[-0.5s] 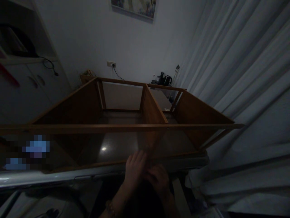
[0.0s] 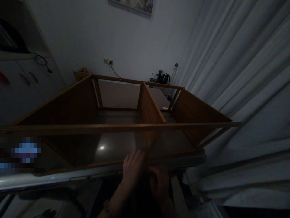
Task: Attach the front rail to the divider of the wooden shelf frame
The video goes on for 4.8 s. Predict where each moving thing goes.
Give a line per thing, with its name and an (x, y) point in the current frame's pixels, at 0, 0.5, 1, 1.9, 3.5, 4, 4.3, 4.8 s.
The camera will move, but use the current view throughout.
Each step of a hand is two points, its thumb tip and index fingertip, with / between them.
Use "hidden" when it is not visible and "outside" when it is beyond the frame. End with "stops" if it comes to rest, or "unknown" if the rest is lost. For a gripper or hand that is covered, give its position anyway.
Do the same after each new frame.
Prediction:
left hand: (141, 158)/(144, 154) (141, 158)/(143, 154) (142, 158)/(144, 154) (140, 158)/(143, 154) (149, 160)/(146, 156) (148, 158)/(145, 157) stops
right hand: (153, 175)/(150, 169) (155, 159)/(150, 153) (156, 159)/(150, 153) (151, 176)/(143, 170) unknown

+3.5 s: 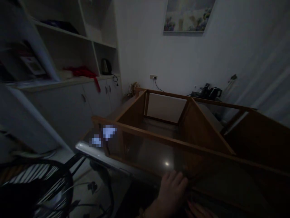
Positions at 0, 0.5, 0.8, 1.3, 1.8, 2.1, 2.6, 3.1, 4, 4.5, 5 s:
left hand: (189, 190)/(186, 183) (189, 187)/(185, 184) (187, 187)/(185, 184) (186, 187)/(185, 181) (178, 183)/(183, 179) (179, 182)/(183, 180) (179, 182)/(182, 179) (180, 182)/(182, 179) (181, 183)/(182, 180) stops

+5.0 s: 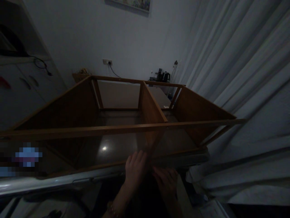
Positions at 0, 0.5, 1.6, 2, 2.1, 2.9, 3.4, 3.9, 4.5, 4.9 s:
right hand: (156, 173)/(154, 169) (155, 173)/(151, 170) (152, 174)/(148, 171) (150, 175)/(149, 170) (151, 175)/(151, 170) (152, 175)/(151, 173) (152, 176)/(146, 170) (154, 175)/(147, 169) (152, 172)/(151, 172) (151, 168)/(149, 178)

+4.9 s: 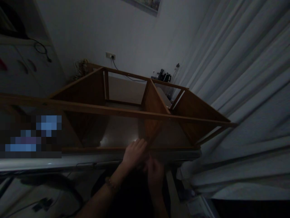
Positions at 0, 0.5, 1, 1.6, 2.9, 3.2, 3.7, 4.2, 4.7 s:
right hand: (151, 158)/(147, 167) (149, 162)/(149, 156) (147, 163)/(145, 162) (146, 161)/(145, 161) (148, 162)/(151, 157) (146, 160)/(145, 162) (147, 160)/(143, 160) (148, 161)/(146, 167) (148, 163)/(149, 161)

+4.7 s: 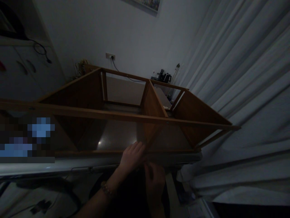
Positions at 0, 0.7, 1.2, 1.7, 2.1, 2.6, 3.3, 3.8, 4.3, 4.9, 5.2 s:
right hand: (146, 167)/(147, 165) (149, 168)/(149, 164) (150, 167)/(147, 162) (150, 164)/(144, 166) (149, 164)/(143, 170) (147, 165)/(143, 156) (144, 167)/(140, 162) (145, 167)/(145, 159) (151, 169)/(146, 163) stops

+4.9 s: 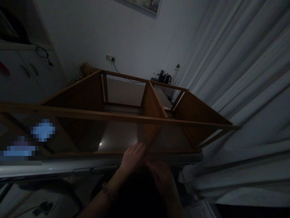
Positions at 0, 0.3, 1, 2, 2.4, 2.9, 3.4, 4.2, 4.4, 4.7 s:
right hand: (151, 169)/(146, 163) (150, 170)/(146, 163) (153, 171)/(146, 163) (152, 170)/(146, 162) (147, 170)/(146, 163) (149, 164)/(146, 160) (155, 164)/(152, 157) (151, 169)/(145, 162) (151, 169)/(145, 163) (146, 169)/(145, 164)

